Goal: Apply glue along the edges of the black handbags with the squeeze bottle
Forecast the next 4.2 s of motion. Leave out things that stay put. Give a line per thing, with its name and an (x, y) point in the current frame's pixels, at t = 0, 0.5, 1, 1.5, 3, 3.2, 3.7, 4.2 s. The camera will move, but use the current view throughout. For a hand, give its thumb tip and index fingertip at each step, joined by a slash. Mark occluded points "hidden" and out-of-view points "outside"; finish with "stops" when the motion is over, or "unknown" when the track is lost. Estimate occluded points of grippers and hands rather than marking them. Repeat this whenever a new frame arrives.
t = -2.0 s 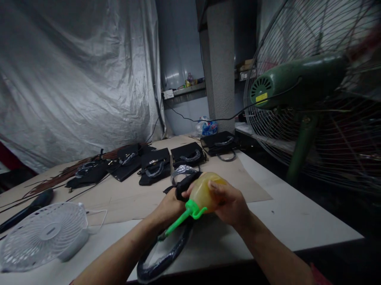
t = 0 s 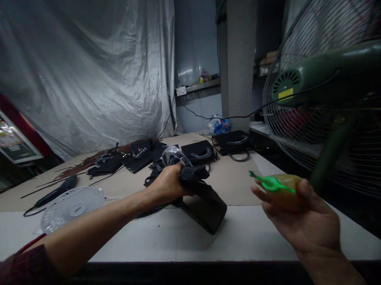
yellow glue squeeze bottle with green nozzle: (285, 191) (313, 216) outside (360, 251) (315, 230) (310, 231) (311, 235) (315, 232)
black handbag with plastic-wrapped handles: (193, 198) (189, 207) (206, 226) (220, 228) (223, 235) stops
left hand: (195, 191)/(192, 176) (184, 181)/(191, 178) (237, 195)/(238, 193) (252, 206)/(249, 200) stops
right hand: (296, 179)/(279, 176) (325, 209)/(300, 201) outside (340, 241)/(355, 234) (301, 227)/(308, 217) stops

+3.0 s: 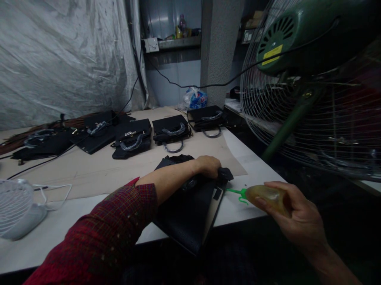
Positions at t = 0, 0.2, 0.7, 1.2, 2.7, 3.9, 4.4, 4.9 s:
yellow glue squeeze bottle with green nozzle: (266, 198) (262, 199) (261, 201) (265, 199) (261, 213) (264, 203) (264, 200) (264, 214)
right hand: (256, 198)/(261, 186) (254, 199)/(260, 187) (255, 200)/(260, 188) (256, 198)/(261, 187) (254, 217)/(257, 201) (255, 202)/(261, 190) (255, 199)/(261, 188) (257, 215)/(260, 200)

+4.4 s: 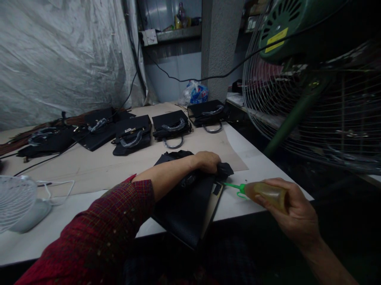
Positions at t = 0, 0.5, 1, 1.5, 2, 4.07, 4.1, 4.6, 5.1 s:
yellow glue squeeze bottle with green nozzle: (264, 196) (263, 209) (260, 229) (259, 224) (256, 257) (254, 280) (254, 274) (252, 271) (250, 271)
right hand: (255, 194)/(262, 183) (256, 210)/(260, 196) (254, 229)/(254, 212) (254, 232)/(254, 214) (257, 252)/(248, 235) (255, 280)/(244, 257) (256, 277)/(245, 255) (255, 269)/(242, 249) (250, 271)/(238, 248)

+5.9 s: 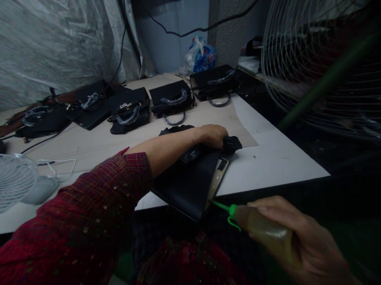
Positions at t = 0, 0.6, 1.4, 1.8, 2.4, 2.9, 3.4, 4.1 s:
yellow glue squeeze bottle with green nozzle: (262, 228) (260, 227) (315, 205) (301, 178) (255, 177) (251, 179) (250, 173) (248, 172)
black handbag with plastic-wrapped handles: (190, 176) (191, 175) (179, 167) (179, 149) (177, 177) (175, 186) (177, 178) (175, 179)
left hand: (222, 151)/(223, 146) (222, 151)/(223, 146) (213, 127)/(217, 122) (189, 102)/(194, 99) (182, 162)/(188, 156) (183, 172)/(186, 170) (187, 162)/(187, 161) (187, 160)/(189, 159)
right hand: (259, 231)/(256, 213) (253, 233)/(252, 212) (292, 201)/(311, 179) (285, 176)/(300, 161) (249, 180)/(251, 164) (248, 179)/(247, 166) (247, 173)/(250, 161) (242, 172)/(242, 159)

